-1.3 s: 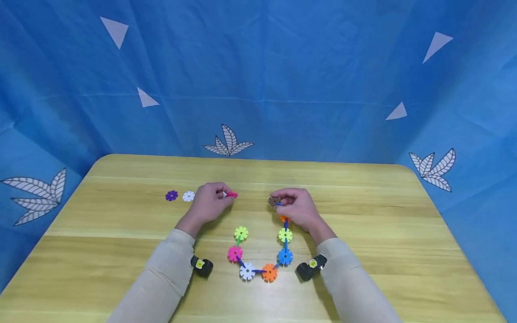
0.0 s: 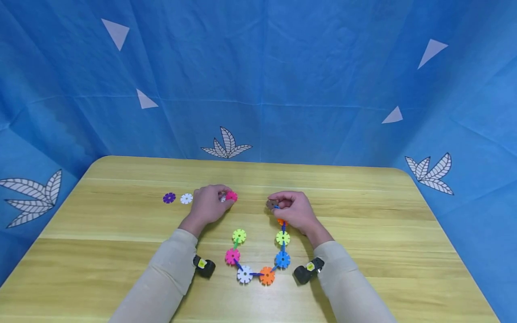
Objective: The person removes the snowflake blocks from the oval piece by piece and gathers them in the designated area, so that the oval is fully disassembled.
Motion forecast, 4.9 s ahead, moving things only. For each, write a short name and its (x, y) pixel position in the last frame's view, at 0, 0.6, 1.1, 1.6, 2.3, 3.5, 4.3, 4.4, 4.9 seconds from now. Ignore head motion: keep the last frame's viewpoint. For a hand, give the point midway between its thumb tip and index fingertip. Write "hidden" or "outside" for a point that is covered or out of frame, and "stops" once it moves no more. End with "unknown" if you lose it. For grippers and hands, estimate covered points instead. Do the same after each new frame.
brown snowflake block: (271, 204) (272, 203) (272, 199) (269, 200) (265, 202) (260, 207) (216, 196) (211, 196) (188, 201)
orange snowflake block: (281, 222) (281, 220) (279, 216) (282, 216) (282, 206) stops
lime green snowflake block: (283, 238) (282, 238) (281, 232) (288, 231) (289, 226) stops
chain of colorful snowflake blocks: (267, 275) (267, 275) (265, 269) (278, 270) (289, 265) (294, 263) stops
left hand: (236, 196) (236, 195) (237, 196) (242, 197) (262, 203) (268, 208) (225, 196) (220, 196) (197, 199)

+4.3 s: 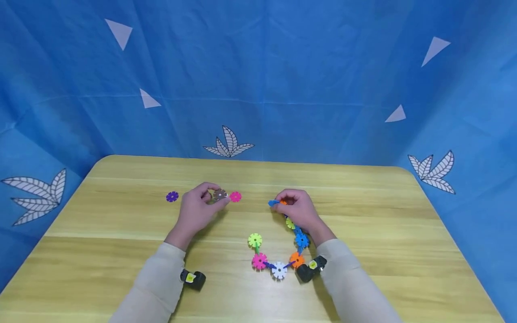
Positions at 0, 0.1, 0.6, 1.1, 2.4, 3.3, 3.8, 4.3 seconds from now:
brown snowflake block: (219, 195) (213, 195) (191, 200) (174, 205) (166, 211) stops
left hand: (228, 195) (223, 194) (200, 198) (185, 204) (173, 206) (197, 200) (220, 196) (251, 201)

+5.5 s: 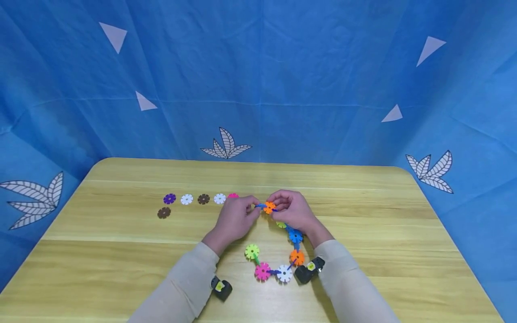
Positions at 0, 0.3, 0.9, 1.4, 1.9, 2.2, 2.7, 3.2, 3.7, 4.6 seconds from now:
light blue snowflake block: (260, 205) (260, 206) (258, 206) (238, 201) (216, 205) (200, 206) (187, 210) (184, 211) stops
left hand: (263, 208) (261, 207) (259, 207) (237, 201) (220, 206) (205, 208) (192, 211) (187, 209) (189, 210) (230, 206)

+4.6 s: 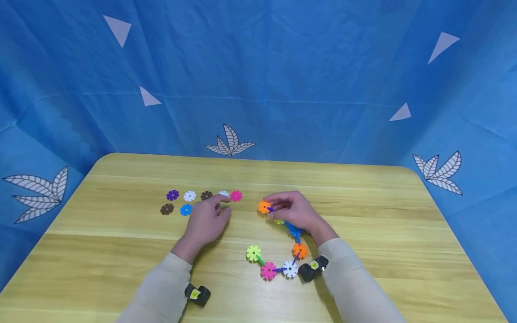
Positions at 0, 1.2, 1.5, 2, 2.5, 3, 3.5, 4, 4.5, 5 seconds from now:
orange snowflake block: (264, 207) (253, 208) (254, 210) (255, 211) (256, 213) (247, 211) (226, 207) (206, 208) stops
dark blue snowflake block: (271, 210) (263, 208) (265, 209) (265, 210) (266, 212) (269, 210) (268, 204) (264, 204) stops
lime green snowflake block: (279, 222) (273, 209) (273, 210) (274, 211) (274, 222) (279, 218) (277, 210) (273, 209) stops
chain of colorful snowflake blocks: (300, 251) (300, 238) (301, 238) (301, 241) (303, 244) (304, 243) (298, 242) stops
left hand: (233, 204) (257, 209) (259, 210) (262, 211) (262, 214) (254, 209) (233, 205) (214, 206) stops

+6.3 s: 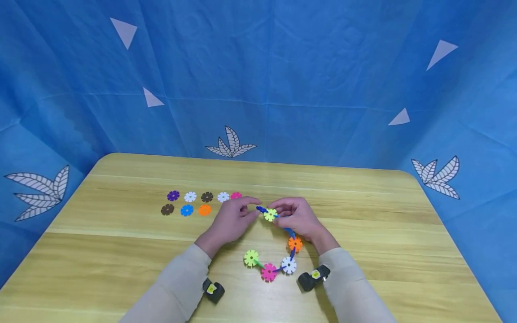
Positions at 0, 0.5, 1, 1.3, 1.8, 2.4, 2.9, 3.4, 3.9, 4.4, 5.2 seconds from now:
dark blue snowflake block: (262, 209) (261, 211) (255, 206) (235, 202) (223, 206) stops
lime green snowflake block: (271, 214) (270, 216) (272, 216) (271, 215) (271, 214) (271, 214) (271, 211) (266, 209) (261, 214) (261, 217) (261, 220)
left hand: (263, 207) (263, 211) (254, 205) (236, 203) (224, 209) (223, 208) (224, 207) (235, 210) (257, 215) (267, 217) (268, 221)

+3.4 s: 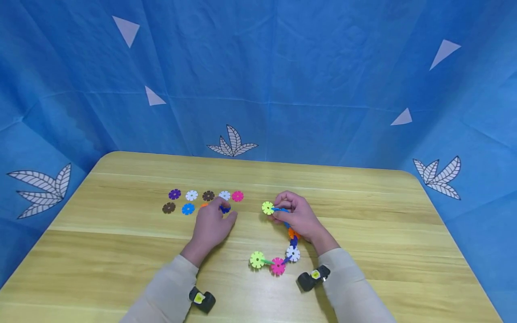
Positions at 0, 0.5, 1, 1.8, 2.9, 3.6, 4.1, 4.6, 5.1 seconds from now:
lime green snowflake block: (267, 208) (263, 213) (262, 216) (262, 219) (237, 215) (238, 212) stops
left hand: (236, 210) (258, 214) (269, 216) (269, 220) (244, 213) (240, 210) (239, 206) (250, 212) (263, 217)
right hand: (275, 209) (272, 215) (272, 217) (273, 220) (276, 215) (274, 213) (271, 211) (270, 214) (268, 216)

